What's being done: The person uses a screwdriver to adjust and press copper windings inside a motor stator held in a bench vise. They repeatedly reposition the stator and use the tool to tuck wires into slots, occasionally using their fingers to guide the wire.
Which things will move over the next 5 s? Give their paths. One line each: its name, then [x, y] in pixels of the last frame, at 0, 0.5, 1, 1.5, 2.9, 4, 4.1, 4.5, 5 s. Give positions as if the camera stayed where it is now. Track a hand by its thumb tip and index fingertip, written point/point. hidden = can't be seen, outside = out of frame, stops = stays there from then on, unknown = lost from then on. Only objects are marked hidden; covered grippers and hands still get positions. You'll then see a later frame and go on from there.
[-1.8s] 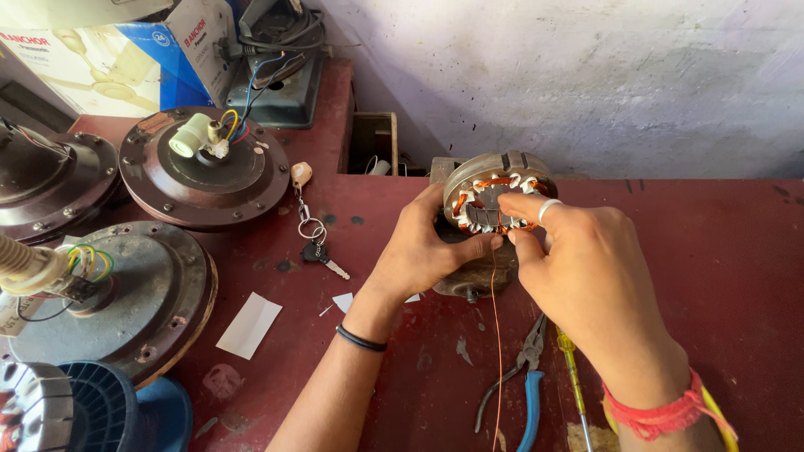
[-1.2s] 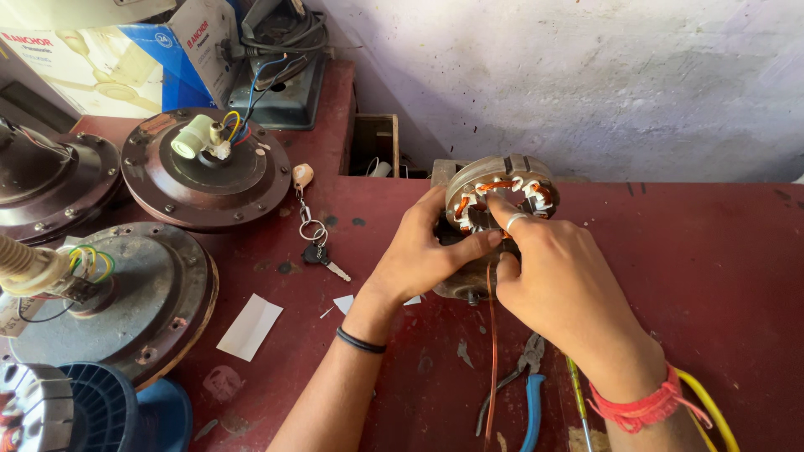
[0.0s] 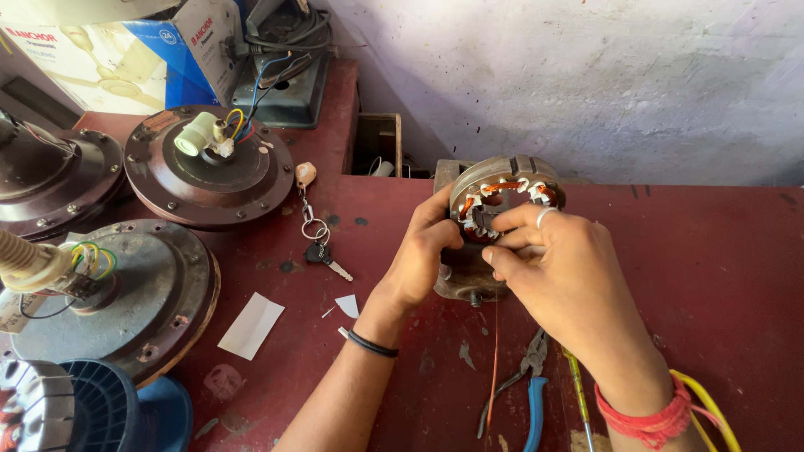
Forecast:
loose strand of copper wire: [496, 339] [506, 339] [488, 341] [487, 341] [482, 340] [494, 360] [494, 359] [497, 361] [483, 315]
left hand: [454, 236]/[488, 192] [451, 239]/[489, 193] [454, 235]/[492, 191] [455, 239]/[493, 189] [493, 240]/[494, 204] [502, 251]/[495, 212] [501, 253]/[494, 203] stops
right hand: [492, 250]/[495, 228] [497, 258]/[489, 237] [492, 250]/[499, 220] [491, 253]/[493, 210] [508, 244]/[507, 211] [470, 310]/[484, 312] [471, 307]/[481, 305] [483, 314]/[492, 320] [497, 344]/[505, 345]

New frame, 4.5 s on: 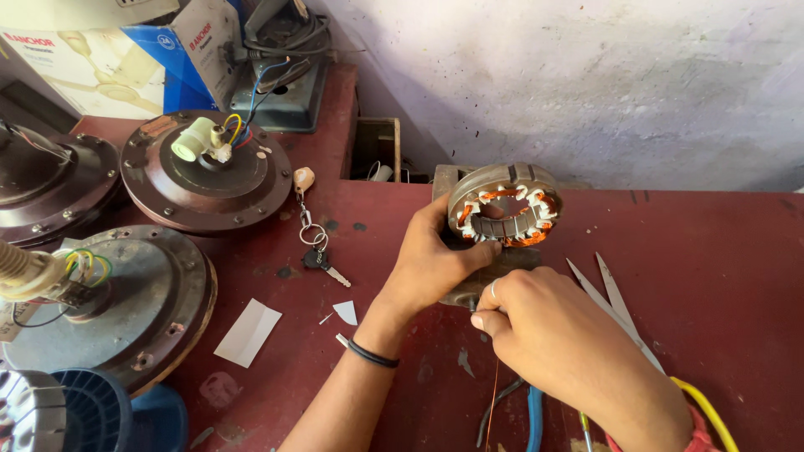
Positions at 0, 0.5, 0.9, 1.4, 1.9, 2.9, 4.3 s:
yellow screwdriver: [585, 423] [585, 423] [585, 423] [585, 423] [650, 288] [599, 359] [578, 369]
loose strand of copper wire: [496, 368] [483, 321] [482, 317] [485, 341] stops
right hand: [482, 320]/[491, 326] [496, 351]/[505, 352] [496, 351]/[505, 352] [577, 319]/[609, 337] [626, 290]/[631, 291] [563, 324]/[593, 314] [544, 324]/[570, 325]

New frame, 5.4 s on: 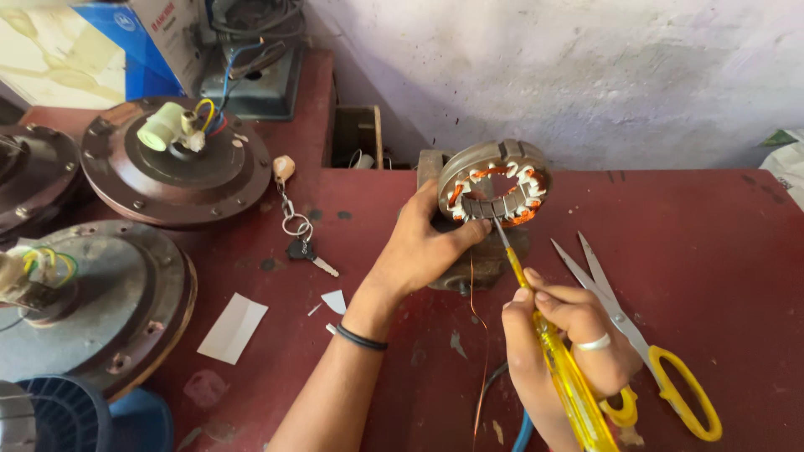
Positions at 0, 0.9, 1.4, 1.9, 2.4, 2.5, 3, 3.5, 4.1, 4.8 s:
ring-shaped motor stator with copper windings: [494, 185] [494, 188] [492, 189] [490, 186] [490, 185] [490, 185] [489, 186] [489, 198] [491, 209] [492, 204]
yellow screwdriver: [548, 334] [534, 333] [575, 350] [597, 348] [565, 339] [547, 335] [532, 332] [705, 122] [537, 91] [511, 111]
loose strand of copper wire: [486, 329] [481, 332] [473, 333] [471, 332] [461, 331] [463, 330] [461, 329] [463, 331] [453, 321] [459, 329]
left hand: [486, 224]/[477, 191] [478, 233]/[471, 196] [476, 237]/[474, 196] [476, 235]/[475, 189] [472, 235]/[473, 189] [471, 235]/[474, 189] [474, 237]/[475, 193] [476, 244]/[473, 190] [477, 251]/[465, 207] [476, 247]/[466, 205]
right hand: [523, 286]/[544, 299] [511, 291]/[527, 306] [552, 310]/[571, 326] [566, 296]/[573, 316] [530, 302]/[546, 299] [515, 301]/[530, 300] [499, 296]/[517, 302] [672, 107]/[689, 107] [511, 112]/[512, 121] [496, 121]/[495, 135]

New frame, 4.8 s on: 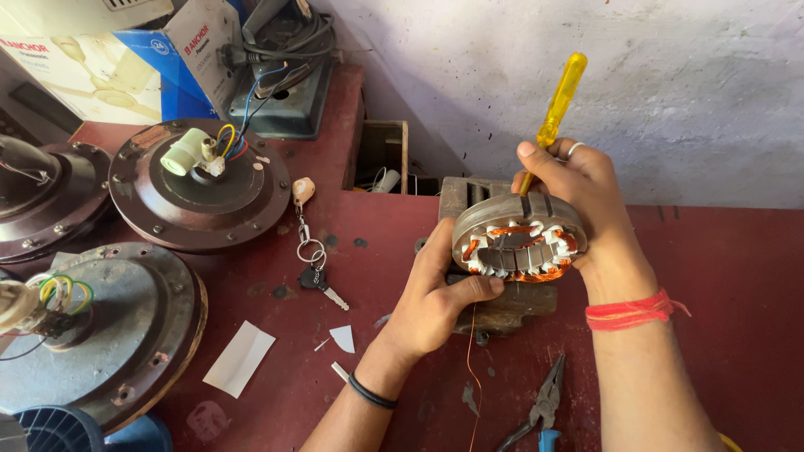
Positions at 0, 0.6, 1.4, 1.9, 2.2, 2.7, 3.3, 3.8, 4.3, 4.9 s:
ring-shaped motor stator with copper windings: [519, 239] [520, 236] [517, 233] [517, 217] stops
yellow screwdriver: [545, 138] [521, 153] [640, 98] [745, 368] [676, 295] [670, 263] [650, 379] [636, 399] [687, 293] [637, 412]
loose strand of copper wire: [474, 374] [473, 372] [475, 373] [486, 370] [486, 370] [486, 371] [493, 370] stops
left hand: [498, 285]/[489, 238] [498, 284]/[491, 237] [501, 284]/[500, 236] [499, 268]/[498, 232] [498, 265]/[498, 227] stops
right hand: [527, 147]/[527, 161] [507, 189]/[507, 179] [576, 136]/[597, 125] [648, 302]/[678, 290] [562, 271]/[578, 267] [554, 257]/[574, 248] [546, 297]/[575, 307] [547, 296]/[577, 311] [571, 261]/[601, 263] [553, 305]/[584, 321]

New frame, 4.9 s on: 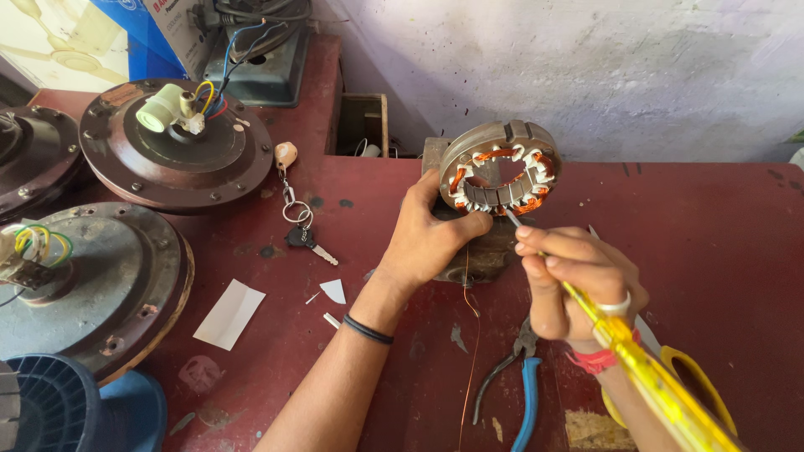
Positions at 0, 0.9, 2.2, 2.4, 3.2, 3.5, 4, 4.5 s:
ring-shaped motor stator with copper windings: [499, 169] [499, 169] [497, 169] [502, 174] [486, 202] [476, 199] [471, 195] [469, 188]
yellow screwdriver: [611, 331] [552, 316] [647, 312] [707, 261] [515, 201] [508, 203] [524, 267] [527, 243]
loose strand of copper wire: [479, 319] [477, 319] [479, 316] [479, 321] [463, 337] [451, 324] [444, 351] [476, 338]
left hand: [485, 221]/[480, 183] [482, 222]/[481, 187] [486, 223]/[478, 191] [492, 227]/[484, 192] [484, 248]/[477, 202] [474, 244]/[466, 192] [470, 236]/[466, 198] [468, 226]/[461, 195]
right hand: [533, 246]/[561, 256] [499, 231]/[519, 243] [630, 217]/[630, 232] [661, 181]/[649, 180] [524, 235]/[528, 228] [512, 227]/[518, 219] [519, 278]/[524, 269] [460, 278]/[460, 267]

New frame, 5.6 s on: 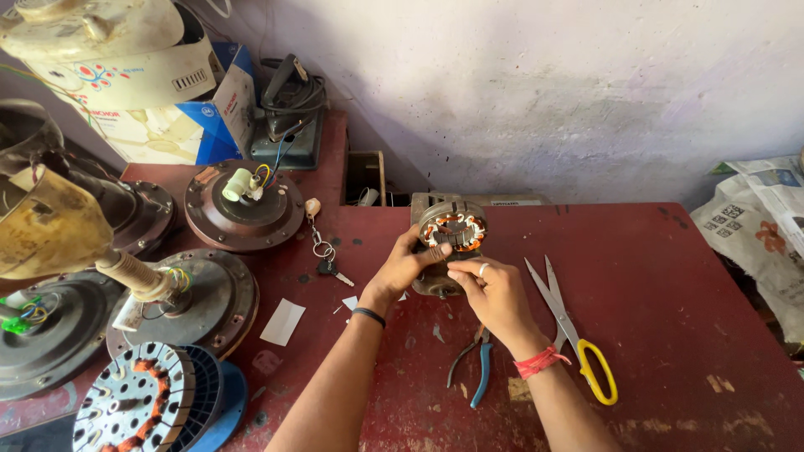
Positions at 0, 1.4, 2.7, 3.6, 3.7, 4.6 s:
loose strand of copper wire: [448, 304] [448, 319] [452, 334] [448, 338] [447, 339] [440, 341]
left hand: [450, 250]/[448, 233] [454, 252]/[447, 231] [420, 257]/[440, 225] [411, 248]/[442, 229] [412, 246]/[442, 228] [446, 254]/[442, 224]
right hand: [452, 272]/[449, 262] [470, 276]/[465, 272] [443, 245]/[444, 244] [441, 258]/[446, 251] [439, 263]/[444, 257] [433, 274]/[435, 269]

